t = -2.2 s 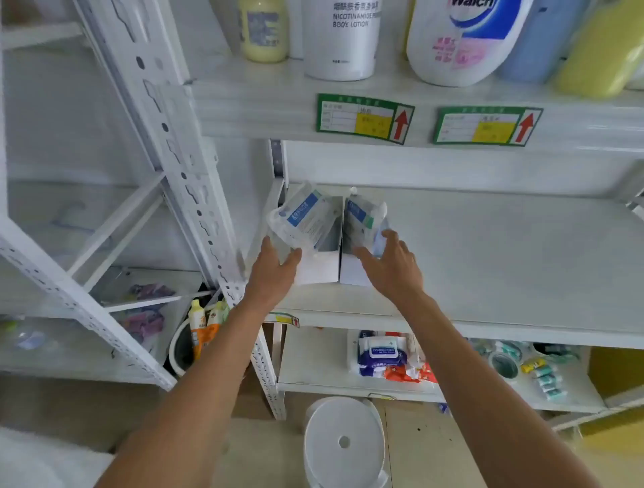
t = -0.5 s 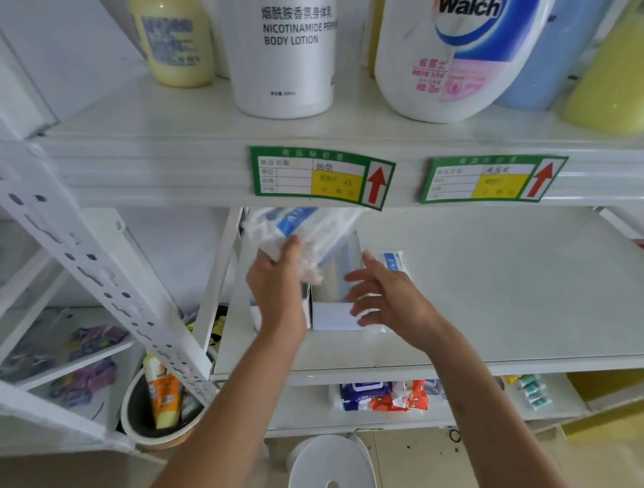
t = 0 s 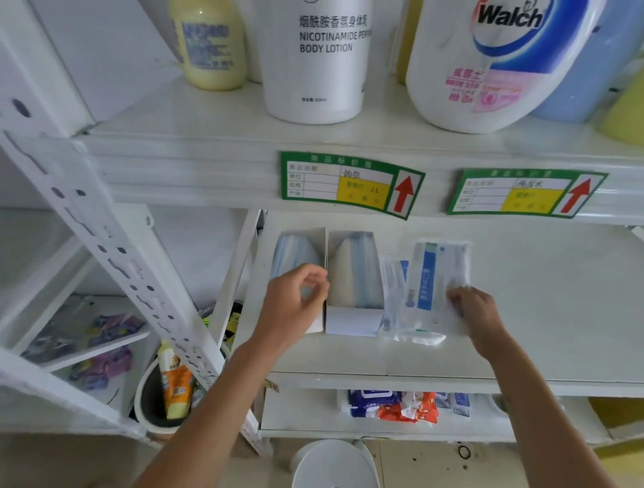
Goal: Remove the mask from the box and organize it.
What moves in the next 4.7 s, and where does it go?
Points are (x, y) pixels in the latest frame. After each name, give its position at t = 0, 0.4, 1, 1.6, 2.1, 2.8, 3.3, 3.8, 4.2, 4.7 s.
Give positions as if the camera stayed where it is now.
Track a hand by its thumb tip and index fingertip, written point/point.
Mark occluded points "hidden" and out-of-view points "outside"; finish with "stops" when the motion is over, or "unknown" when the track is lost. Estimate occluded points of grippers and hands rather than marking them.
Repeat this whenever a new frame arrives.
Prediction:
sealed mask pack with blue stripe: (435, 288) (412, 294) stops
open white cardboard box: (299, 274) (299, 274) (299, 274) (290, 290) (287, 293) stops
left hand: (325, 284)/(326, 275) (320, 315)/(324, 289) (310, 335)/(316, 302) (275, 307)/(281, 288) (279, 304)/(273, 281) (281, 306)/(272, 279) (268, 302)/(269, 278) (276, 311)/(268, 278) (273, 304)/(284, 287) (268, 310)/(273, 277)
right hand: (452, 299)/(449, 302) (427, 302)/(436, 299) (376, 289)/(375, 283) (318, 286)/(312, 285) (278, 291)/(301, 280) (282, 286)/(302, 299) (296, 285)/(312, 302) (295, 289)/(310, 298) (300, 288)/(315, 303) (311, 294)/(325, 303)

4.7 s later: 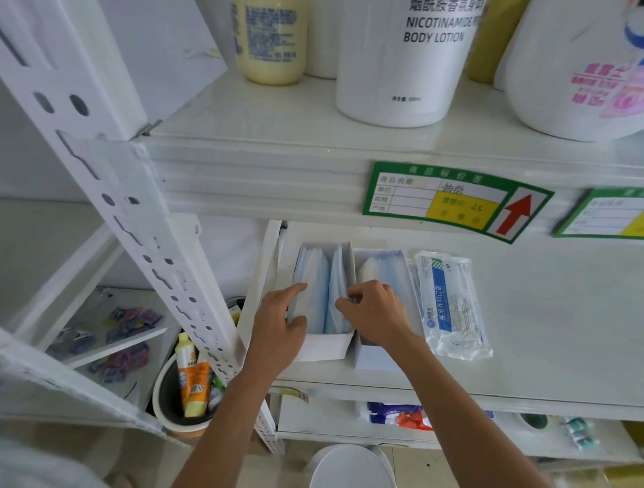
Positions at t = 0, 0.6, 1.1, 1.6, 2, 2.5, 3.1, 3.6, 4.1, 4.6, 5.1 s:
stack of wrapped blue masks: (337, 285) (339, 288) (351, 278) (399, 279) (341, 274) (336, 277) (329, 276) stops
left hand: (299, 317)/(304, 282) (302, 312)/(302, 284) (326, 288)/(337, 279) (413, 319)/(390, 285) (320, 297)/(318, 278) (314, 303)/(316, 289) (311, 303)/(312, 290) (312, 305)/(312, 293) (311, 306)/(311, 305) (312, 304)/(310, 292) (309, 304)/(306, 292)
right hand: (344, 302)/(360, 313) (343, 297)/(360, 310) (369, 275)/(379, 288) (403, 281)/(409, 295) (392, 299)/(386, 307) (393, 299)/(393, 308) (382, 295)/(383, 301) (379, 302)/(377, 296) (361, 311)/(372, 292) (371, 303)/(370, 309) (382, 299)/(383, 315)

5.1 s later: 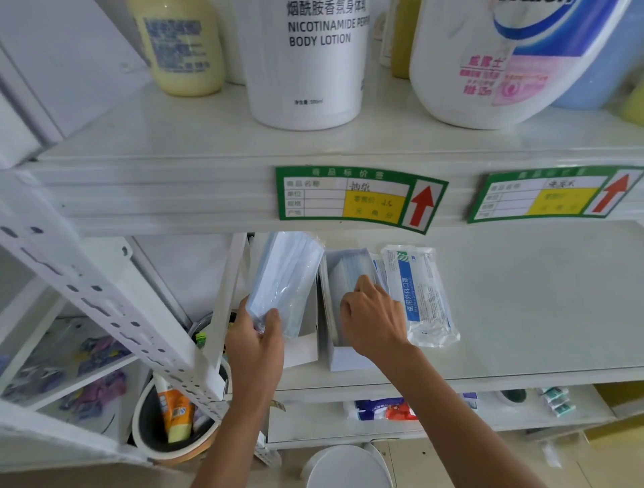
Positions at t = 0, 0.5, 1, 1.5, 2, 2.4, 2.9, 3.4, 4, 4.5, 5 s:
wrapped white mask: hidden hidden hidden hidden hidden hidden hidden (325, 284) (326, 283) (328, 287) (336, 294)
left hand: (273, 312)/(269, 300) (273, 311)/(269, 300) (274, 311)/(270, 306) (274, 312)/(270, 302) (273, 310)/(267, 301) (274, 312)/(271, 300) (272, 311)/(265, 296) (269, 310)/(262, 300) (269, 311)/(256, 296) (268, 310)/(259, 296) (274, 308)/(272, 301)
right hand: (348, 297)/(351, 313) (332, 299)/(341, 313) (341, 300)/(349, 318) (348, 305)/(353, 294) (361, 302)/(365, 311) (325, 305)/(325, 315) (328, 309)/(329, 323) (323, 312)/(328, 331) (322, 298)/(341, 328) (335, 300)/(344, 321) (352, 300)/(361, 312)

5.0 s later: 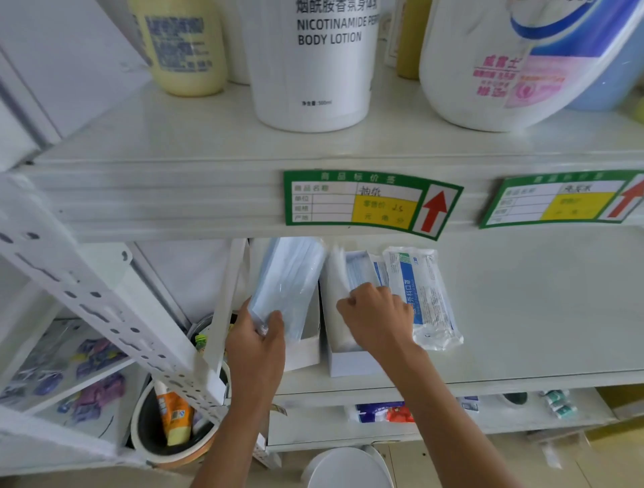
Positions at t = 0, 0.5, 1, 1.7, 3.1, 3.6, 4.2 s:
stack of wrapped blue masks: (287, 285) (317, 290) (352, 280) (345, 275) (347, 283) (351, 275) (351, 275)
wrapped white mask: (338, 297) (380, 290) (392, 290) (386, 294) (395, 289) (303, 283) (302, 287)
left hand: (276, 312)/(274, 305) (289, 316)/(293, 326) (360, 310)/(351, 277) (349, 322)/(366, 290) (356, 325)/(355, 313) (269, 322)/(265, 298) (271, 325)/(282, 292)
right hand: (354, 303)/(364, 315) (403, 290)/(421, 309) (408, 296)/(428, 313) (404, 300)/(423, 318) (417, 290)/(440, 314) (334, 267)/(341, 289) (320, 267)/(330, 269)

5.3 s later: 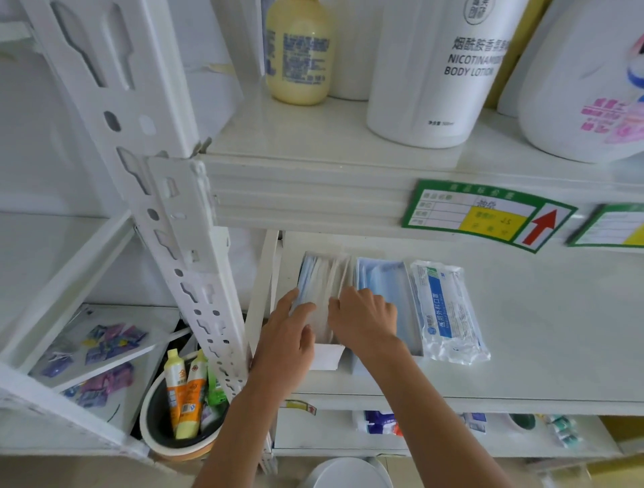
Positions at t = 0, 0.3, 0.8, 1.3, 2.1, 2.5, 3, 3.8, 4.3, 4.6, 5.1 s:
stack of wrapped white masks: hidden hidden hidden hidden (399, 300) (399, 300) (388, 308) (395, 290) (303, 287) (285, 291) (286, 291)
left hand: (305, 326)/(313, 306) (310, 321)/(314, 302) (388, 337)/(393, 315) (385, 326)/(389, 301) (384, 325)/(376, 319) (377, 324)/(366, 321) (370, 326)/(370, 314) (383, 297)/(377, 303) (300, 295)/(289, 293) (283, 314)/(277, 315) (283, 311)/(275, 309)
right hand: (339, 295)/(349, 314) (348, 299)/(350, 319) (404, 317)/(397, 316) (393, 327)/(385, 327) (399, 315)/(408, 300) (391, 323)/(407, 301) (402, 319)/(389, 306) (405, 300)/(404, 289) (327, 283)/(329, 299) (310, 308)/(300, 303) (328, 303)/(335, 312)

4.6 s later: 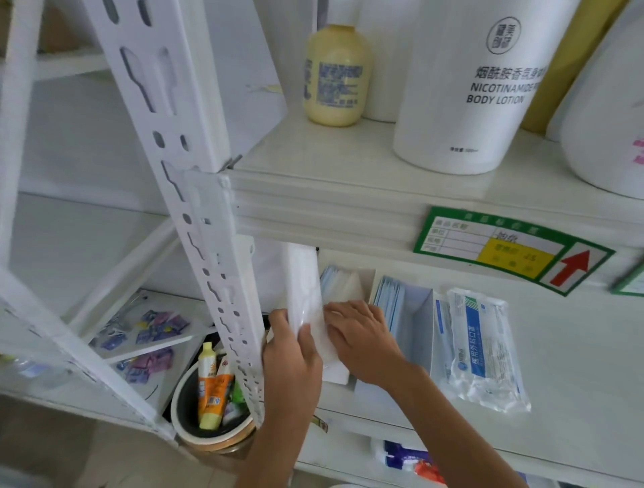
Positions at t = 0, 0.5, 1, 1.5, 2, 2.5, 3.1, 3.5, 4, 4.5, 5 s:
stack of wrapped white masks: (307, 302) (308, 302) (306, 295) (309, 298) (309, 295) (310, 295) (321, 302) (334, 314) (349, 301) (352, 295) (352, 306)
wrapped blue mask: (327, 279) (327, 279) (327, 279) (327, 279) (327, 279) (343, 318) (362, 318) (383, 320) (474, 324) (518, 340) (517, 339)
open white cardboard box: (339, 320) (352, 334) stops
left hand: (303, 324)/(297, 323) (305, 321)/(296, 318) (298, 330)/(293, 322) (301, 335)/(297, 327) (305, 333)/(297, 324) (306, 333)/(298, 322) (310, 314)/(304, 307) (321, 324)/(320, 304) (349, 308)/(342, 276) (355, 323)/(345, 290) (343, 333)/(351, 327)
right hand: (332, 322)/(324, 315) (351, 320)/(358, 330) (344, 323)/(353, 316) (357, 326)/(364, 324) (321, 326)/(347, 348) (338, 324)/(353, 348) (360, 313)/(371, 333) (389, 308)/(405, 326) (477, 313)/(502, 335) (505, 339)/(519, 365) (512, 335)/(543, 367)

